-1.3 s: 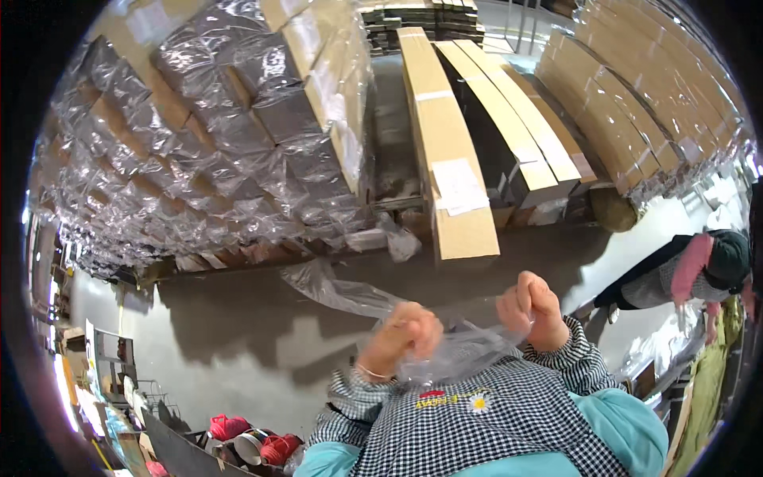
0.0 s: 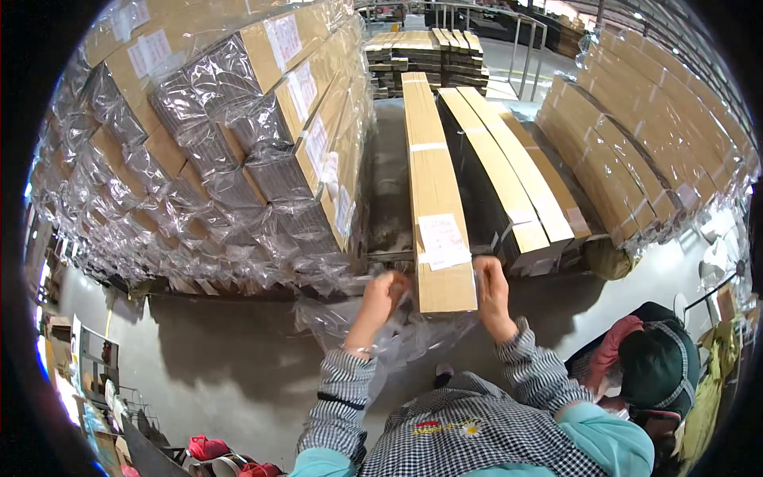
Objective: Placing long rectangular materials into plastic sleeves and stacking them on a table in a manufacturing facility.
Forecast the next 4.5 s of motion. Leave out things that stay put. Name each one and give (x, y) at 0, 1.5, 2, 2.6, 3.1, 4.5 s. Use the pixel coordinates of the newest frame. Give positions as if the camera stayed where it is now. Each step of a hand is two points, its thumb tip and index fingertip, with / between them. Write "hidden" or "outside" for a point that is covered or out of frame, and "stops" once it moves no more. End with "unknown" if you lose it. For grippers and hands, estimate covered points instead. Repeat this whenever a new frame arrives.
long cardboard-faced bundle of dark strips: (434, 191) (418, 351) (393, 363) (397, 374) (402, 357) (449, 142)
clear plastic sleeve: (399, 334) (399, 357) (387, 369) (390, 379) (397, 361) (449, 126)
left hand: (406, 283)/(405, 284) (391, 363)/(379, 340) (384, 394)/(374, 397) (389, 399)/(380, 401) (393, 386)/(382, 390) (183, 404)/(187, 375)
right hand: (479, 272)/(478, 272) (443, 331)/(444, 327) (408, 317)/(409, 319) (349, 273)/(359, 255) (339, 246)/(346, 204) (446, 221)/(470, 156)

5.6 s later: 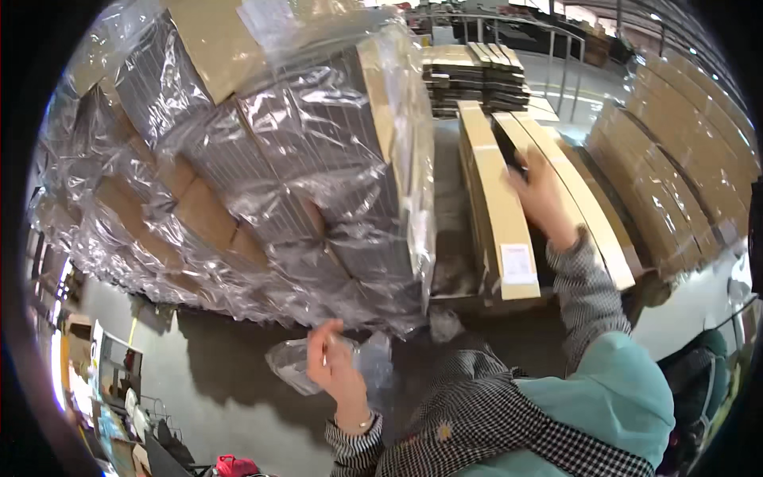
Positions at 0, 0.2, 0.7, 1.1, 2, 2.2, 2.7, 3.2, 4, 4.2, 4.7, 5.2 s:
long cardboard-faced bundle of dark strips: (498, 197) (500, 199) (522, 277) (522, 277) (522, 277) (522, 277) (528, 268) (521, 265) (511, 347) (511, 349) (436, 241) (532, 133)
clear plastic sleeve: (328, 364) (336, 374) (437, 422) (479, 457) (480, 413) (492, 405) (474, 395) (452, 371) (493, 348) (496, 351) (406, 202) (531, 124)
left hand: (341, 345)/(338, 330) (369, 332)/(366, 313) (430, 413)/(436, 390) (479, 449)/(480, 447) (475, 402)/(473, 401) (492, 387)/(495, 386) (482, 341)/(485, 342) (482, 353)/(484, 365) (483, 358)/(490, 345) (489, 369)/(483, 368) unknown
right hand: (504, 177)/(514, 150) (501, 285)/(512, 247) (465, 442)/(472, 429) (557, 448)/(539, 458) (533, 403)/(534, 399) (550, 384)/(548, 383) (544, 340)/(544, 339) (533, 349)/(525, 357) (533, 318)/(533, 321) (537, 326)/(544, 307) (474, 412)/(510, 372) outside

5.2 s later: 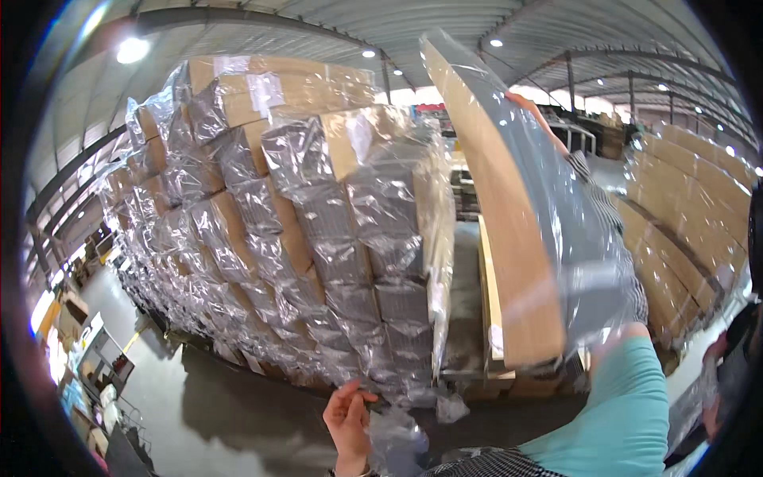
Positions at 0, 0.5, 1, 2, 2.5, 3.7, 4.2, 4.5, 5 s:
long cardboard-faced bundle of dark strips: (536, 221) (383, 142) stops
long cardboard-faced bundle of dark strips: (491, 292) (491, 292) (512, 302) (516, 355) (516, 355) (516, 355) (521, 346) (528, 333) (527, 335)
clear plastic sleeve: (536, 215) (383, 142) stops
clear plastic sleeve: (396, 439) (395, 388) (432, 405) (495, 456) (495, 438) (490, 465) (491, 452) (497, 434) (497, 435)
left hand: (358, 396)/(356, 382) (390, 362)/(390, 352) (413, 368)/(414, 352) (504, 441)/(502, 434) (481, 418)/(486, 413) (473, 456)/(475, 455) (474, 426)/(480, 422) (492, 400)/(491, 400) (486, 404)/(487, 405)
right hand: (522, 125)/(512, 94) (496, 210)/(502, 203) (503, 382)/(515, 357) (526, 423)/(523, 425) (537, 411)/(533, 407) (527, 455)/(527, 452) (530, 419)/(533, 414) (530, 408)/(529, 408) (532, 409)/(533, 409)

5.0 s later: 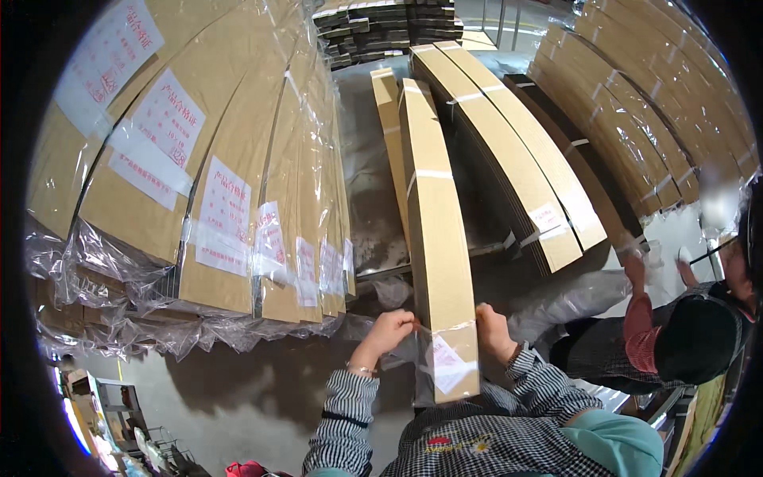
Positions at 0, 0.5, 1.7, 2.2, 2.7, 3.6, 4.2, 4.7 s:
long cardboard-faced bundle of dark strips: (438, 233) (425, 209) (423, 421) (411, 87) outside hidden hidden hidden
long cardboard-faced bundle of dark strips: (391, 143) (391, 143) (391, 143) (391, 143) (391, 143) (413, 167) (417, 433) (417, 433)
clear plastic sleeve: (439, 361) (418, 362) (416, 399) (406, 1) outside hidden hidden hidden
clear plastic sleeve: hidden hidden hidden hidden outside (304, 425) outside outside
left hand: (412, 324)/(413, 324) (409, 340)/(408, 344) (423, 411)/(416, 412) unknown
right hand: (475, 315)/(476, 314) (459, 323)/(453, 336) (445, 397)/(481, 340) (417, 429)/(452, 359) unknown

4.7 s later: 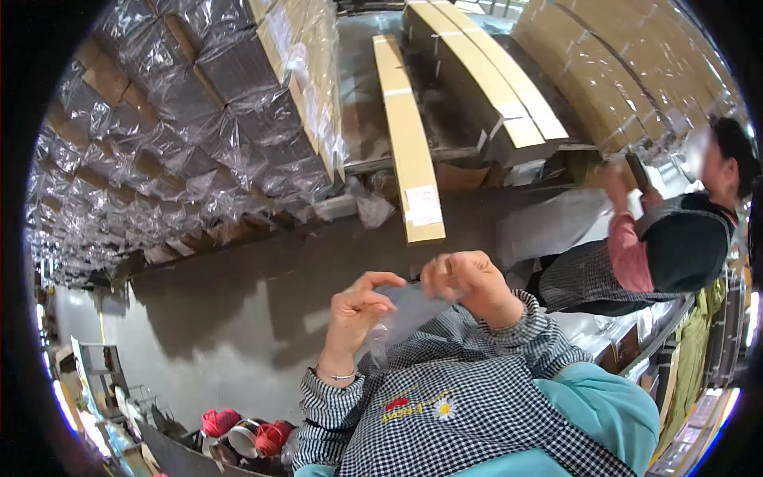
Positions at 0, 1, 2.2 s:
long cardboard-faced bundle of dark strips: (408, 137) (400, 123) (412, 161)
clear plastic sleeve: (405, 316) (408, 259) (410, 220)
left hand: (388, 304)/(388, 305) (395, 238)/(395, 238) (380, 198)/(364, 176)
right hand: (455, 264)/(463, 289) (438, 222)/(437, 220) (433, 172)/(432, 166)

